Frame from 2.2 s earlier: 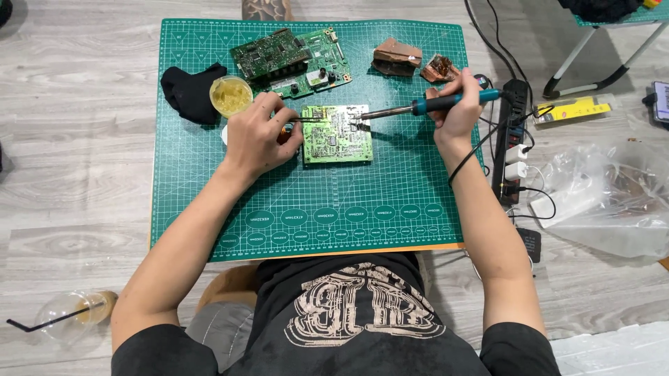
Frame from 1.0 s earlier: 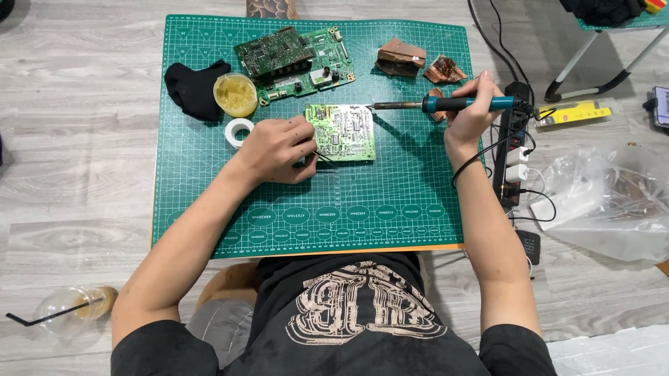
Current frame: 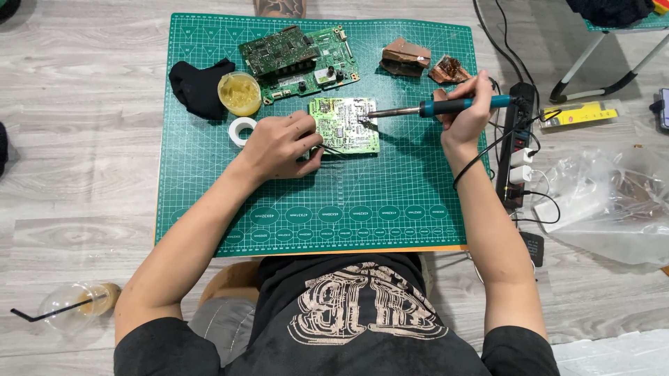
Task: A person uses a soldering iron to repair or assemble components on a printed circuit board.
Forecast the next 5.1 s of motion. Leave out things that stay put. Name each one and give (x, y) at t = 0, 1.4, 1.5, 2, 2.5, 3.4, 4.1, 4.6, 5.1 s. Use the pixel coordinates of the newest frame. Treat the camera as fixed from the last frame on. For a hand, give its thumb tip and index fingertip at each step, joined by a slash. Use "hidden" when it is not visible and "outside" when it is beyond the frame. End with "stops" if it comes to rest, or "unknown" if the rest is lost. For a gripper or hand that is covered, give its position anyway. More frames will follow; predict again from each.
thin black tweezers: (326, 148) (318, 129) (317, 129) (319, 129) (317, 129) stops
left hand: (318, 143)/(314, 142) (310, 125)/(301, 126) stops
right hand: (489, 75)/(461, 100) (474, 74)/(448, 100) (475, 73)/(448, 101) (476, 73)/(449, 98) (481, 73)/(452, 99) (496, 75)/(467, 97) stops

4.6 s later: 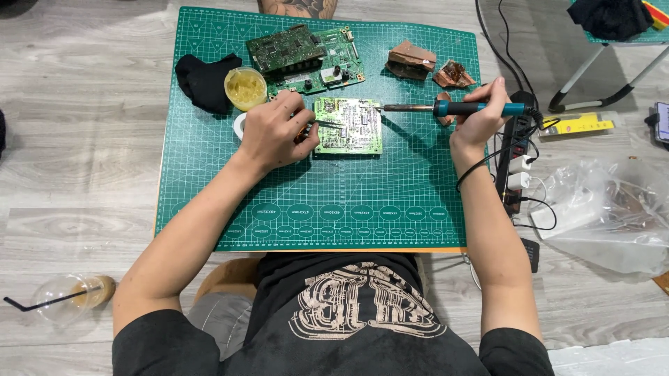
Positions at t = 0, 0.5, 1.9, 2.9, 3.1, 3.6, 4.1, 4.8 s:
thin black tweezers: (323, 123) (322, 122) (312, 107) stops
left hand: (314, 119)/(306, 121) (314, 119)/(305, 121) (303, 108)/(302, 107) stops

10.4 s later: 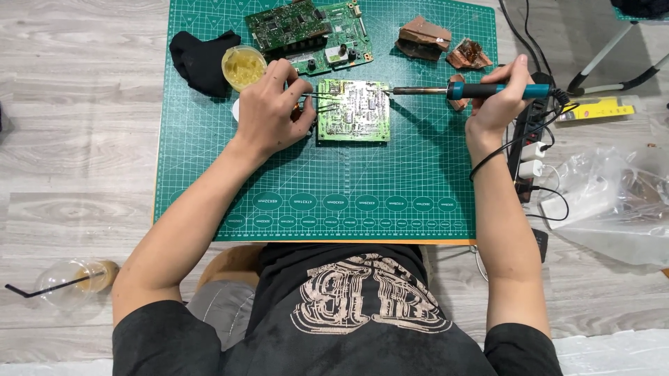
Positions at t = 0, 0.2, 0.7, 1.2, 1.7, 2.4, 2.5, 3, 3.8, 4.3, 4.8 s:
right hand: (530, 62)/(497, 84) (530, 62)/(498, 85) (526, 61)/(494, 86) (523, 62)/(493, 87) (524, 61)/(494, 86) (522, 60)/(496, 84) (521, 60)/(496, 85) (519, 60)/(495, 84) stops

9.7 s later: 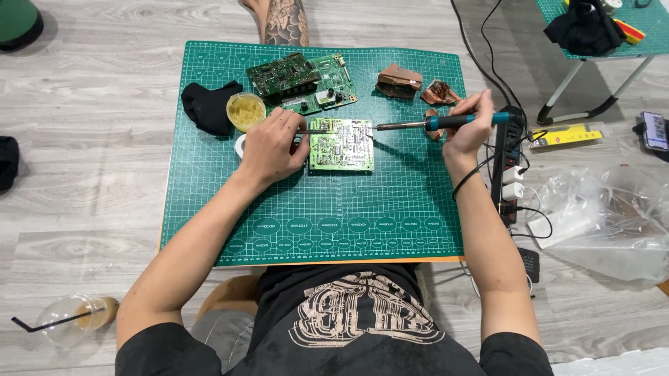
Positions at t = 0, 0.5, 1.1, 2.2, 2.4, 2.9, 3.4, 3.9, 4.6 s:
teal and black soldering iron: (440, 122) (441, 121) (431, 128) (429, 128) (429, 129) (429, 131) (430, 130) (431, 130) (431, 125)
thin black tweezers: (313, 132) (321, 129) (317, 126) (320, 122) (318, 121) (314, 120) stops
left hand: (308, 134)/(302, 129) (327, 175)/(318, 113) (329, 170)/(307, 115) (334, 170)/(307, 116) (335, 171)/(307, 116) (334, 171)/(306, 115) stops
right hand: (490, 92)/(463, 110) (496, 91)/(465, 112) (477, 89)/(450, 117) (474, 90)/(446, 116) (475, 91)/(447, 117) (476, 91)/(449, 118) (477, 92)/(448, 116) (479, 91)/(451, 117) (482, 88)/(452, 114)

